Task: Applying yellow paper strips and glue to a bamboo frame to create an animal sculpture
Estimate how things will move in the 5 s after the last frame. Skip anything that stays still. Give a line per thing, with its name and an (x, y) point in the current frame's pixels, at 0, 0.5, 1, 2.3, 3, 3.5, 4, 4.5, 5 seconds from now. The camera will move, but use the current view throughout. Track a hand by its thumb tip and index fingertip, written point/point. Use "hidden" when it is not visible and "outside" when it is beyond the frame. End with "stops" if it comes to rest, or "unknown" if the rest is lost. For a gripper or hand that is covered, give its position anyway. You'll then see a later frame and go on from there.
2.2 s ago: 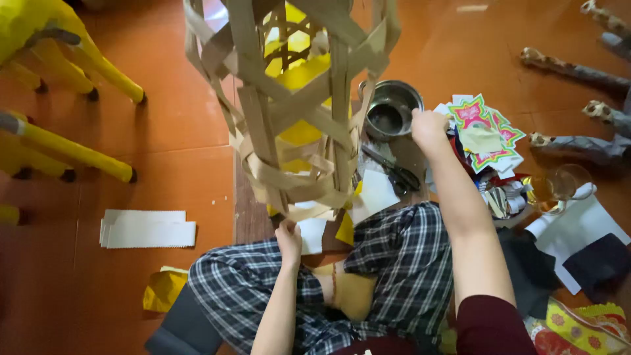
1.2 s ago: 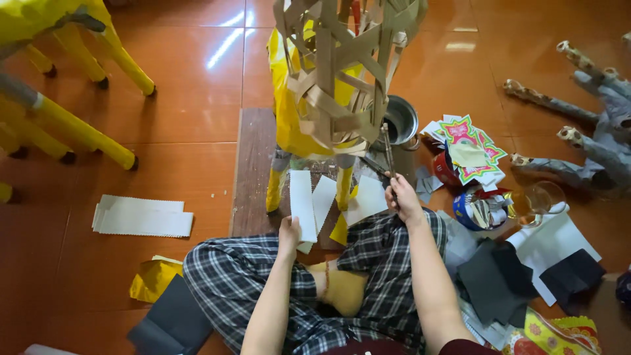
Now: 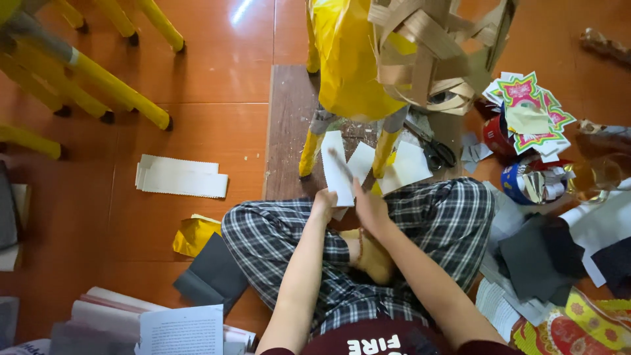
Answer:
thin glue applicator sticks: (343, 170) (358, 210) (372, 188) (348, 162) (411, 187) (455, 84) (441, 83) stops
white-backed yellow paper strip: (336, 170) (336, 167) (337, 167) (336, 173) (336, 166) (349, 163) (363, 190) (430, 176) (397, 160)
left hand: (339, 193)/(337, 189) (332, 182)/(333, 184) (334, 182)/(333, 184) (339, 199)/(335, 194) (343, 191)/(336, 181) (348, 184)/(343, 170) (348, 215)/(352, 189) (257, 210)/(273, 169) (340, 208)/(344, 188)
right hand: (364, 200)/(355, 179) (382, 238)/(381, 230) (392, 218)/(394, 216) (361, 181)/(360, 176) (413, 206)/(417, 196) (453, 97)/(467, 79) (396, 159)/(373, 167) (471, 159)/(443, 163) (424, 153)/(393, 155)

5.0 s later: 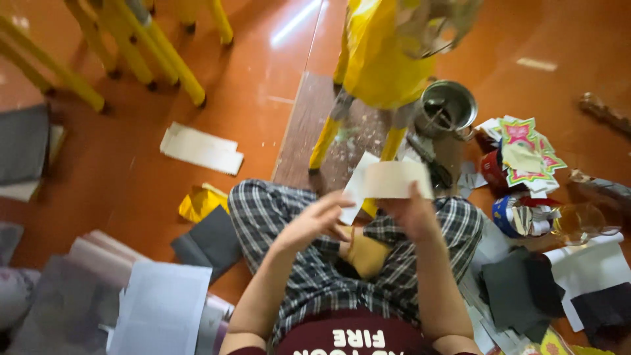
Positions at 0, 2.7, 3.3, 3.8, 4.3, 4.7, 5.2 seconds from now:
yellow paper and bamboo animal sculpture: (389, 59) (349, 156) (351, 151) (348, 157) (351, 152) (353, 147) (350, 134)
white-backed yellow paper strip: (396, 179) (380, 260) (381, 252) (381, 251) (381, 243) (380, 240) (380, 236)
left hand: (338, 209)/(346, 193) (312, 258)/(330, 267) (342, 253)/(334, 251) (347, 259)/(337, 251) (362, 254)/(345, 244) (356, 255)/(342, 246) (358, 245)/(345, 240)
right hand: (421, 176)/(394, 175) (393, 261)/(371, 253) (371, 276)/(370, 255) (359, 273)/(365, 257) (373, 253)/(368, 245) (355, 239)/(359, 234) (350, 238)/(356, 229)

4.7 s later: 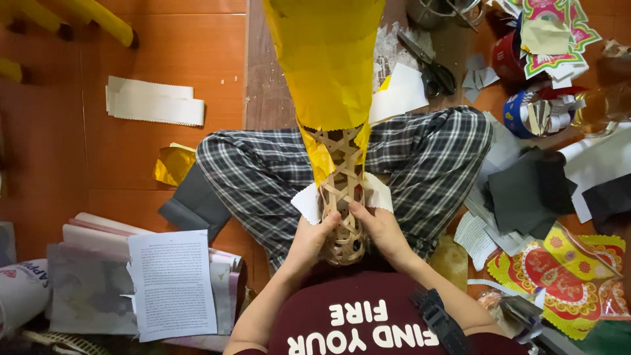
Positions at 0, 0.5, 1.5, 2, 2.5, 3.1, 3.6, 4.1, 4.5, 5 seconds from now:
yellow paper and bamboo animal sculpture: (330, 69) (324, 49) (325, 15) (328, 19) (329, 13) (321, 64) (323, 62) (319, 62) (319, 46) (332, 58)
white-backed yellow paper strip: (376, 192) (374, 189) (372, 165) (359, 163) (356, 163) (350, 183) (352, 179) (318, 190) (349, 179) (322, 193)
left hand: (348, 217)/(333, 198) (348, 206)/(336, 194) (336, 189)/(315, 151) (338, 188)/(317, 148) (338, 189)/(318, 152) (336, 200)/(315, 163) (334, 199)/(315, 162) (334, 199)/(316, 161) (329, 198)/(311, 159) (338, 208)/(320, 164)
right hand: (343, 203)/(351, 186) (338, 201)/(346, 182) (357, 180)/(354, 204) (355, 181)/(358, 145) (349, 184)/(354, 151) (351, 184)/(354, 145) (346, 189)/(349, 143) (352, 187)/(359, 136) (353, 182)/(354, 160) (343, 188)/(336, 187)

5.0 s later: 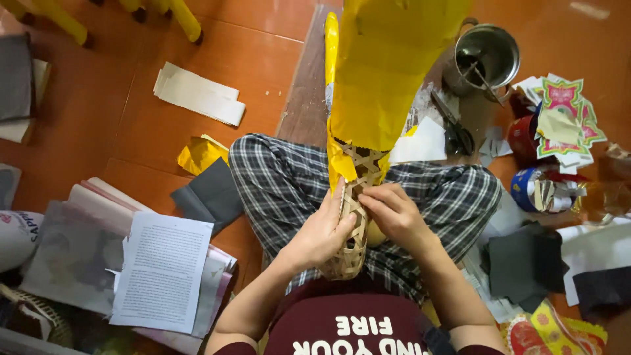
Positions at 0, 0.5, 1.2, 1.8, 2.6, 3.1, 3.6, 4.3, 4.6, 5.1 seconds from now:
yellow paper and bamboo animal sculpture: (380, 84) (395, 75) (381, 71) (387, 44) (381, 40) outside (382, 9) outside outside outside
white-backed yellow paper strip: (342, 200) (356, 197) (361, 176) (355, 192) (345, 195) hidden hidden hidden hidden hidden
left hand: (354, 217)/(343, 175) (348, 210)/(346, 179) (373, 206)/(370, 178) (354, 167)/(369, 156) (366, 150)/(367, 151) (321, 87)/(302, 46) (328, 120)/(320, 93) (318, 108)/(320, 91) stops
right hand: (364, 199)/(358, 196) (380, 195)/(379, 188) (385, 195)/(381, 186) (388, 186)/(379, 178) (380, 183)/(372, 176) outside unknown

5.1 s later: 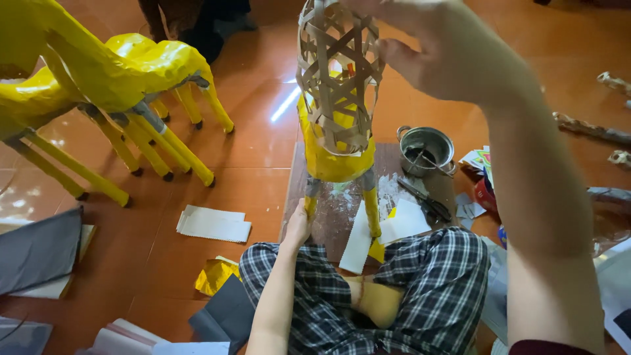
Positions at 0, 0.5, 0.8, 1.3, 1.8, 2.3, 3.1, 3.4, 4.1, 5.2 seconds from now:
yellow paper and bamboo animal sculpture: (338, 133) (339, 134) (339, 136) (338, 146) (348, 137) (348, 140) (344, 144) stops
thin glue applicator sticks: (430, 161) (430, 161) (430, 161) (430, 161) (430, 161) (430, 161) (424, 161) (430, 162) (431, 161) (339, 226)
white-backed yellow paper strip: (358, 240) (358, 240) (358, 240) (358, 240) (358, 240) (358, 240) (362, 243) (365, 239) (351, 233) (338, 235)
left hand: (313, 216)/(310, 203) (315, 216)/(311, 203) (315, 217)/(309, 201) (317, 228)/(303, 207) (311, 223)/(304, 205) (310, 236)/(296, 213) (353, 278)/(335, 263) (356, 275)/(339, 263) (344, 262)/(334, 254) (345, 258)/(343, 255)
right hand: (388, 45)/(359, 4) (375, 31)/(342, 14) (393, 51)/(378, 34) (372, 184)/(368, 151) (368, 214)/(378, 203) (372, 217)/(380, 200) (431, 176)/(429, 177) (438, 182)/(443, 176) (445, 177)/(444, 181) (367, 250)/(357, 233)

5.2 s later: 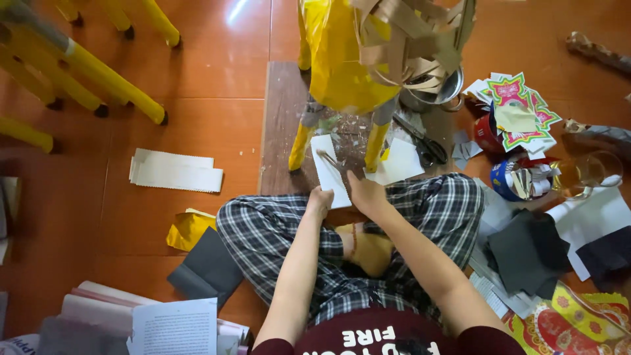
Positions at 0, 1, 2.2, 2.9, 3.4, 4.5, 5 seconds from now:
thin glue applicator sticks: (334, 165) (380, 189) (333, 157) (346, 178) (439, 74) (495, 78) (495, 78)
white-backed yellow paper strip: (330, 172) (332, 160) (331, 171) (332, 169) (344, 173) (455, 224) (473, 223)
left hand: (334, 190)/(331, 186) (328, 170)/(329, 177) (338, 202)/(333, 197) (334, 185)/(332, 183) (336, 182)/(332, 162) (407, 242)/(414, 216) (276, 206)/(270, 195)
right hand: (360, 185)/(350, 168) (398, 228)/(398, 217) (352, 180)/(350, 171) (373, 213)/(372, 199) (447, 94)/(450, 84) (448, 226)/(452, 220) (369, 227)/(365, 220)

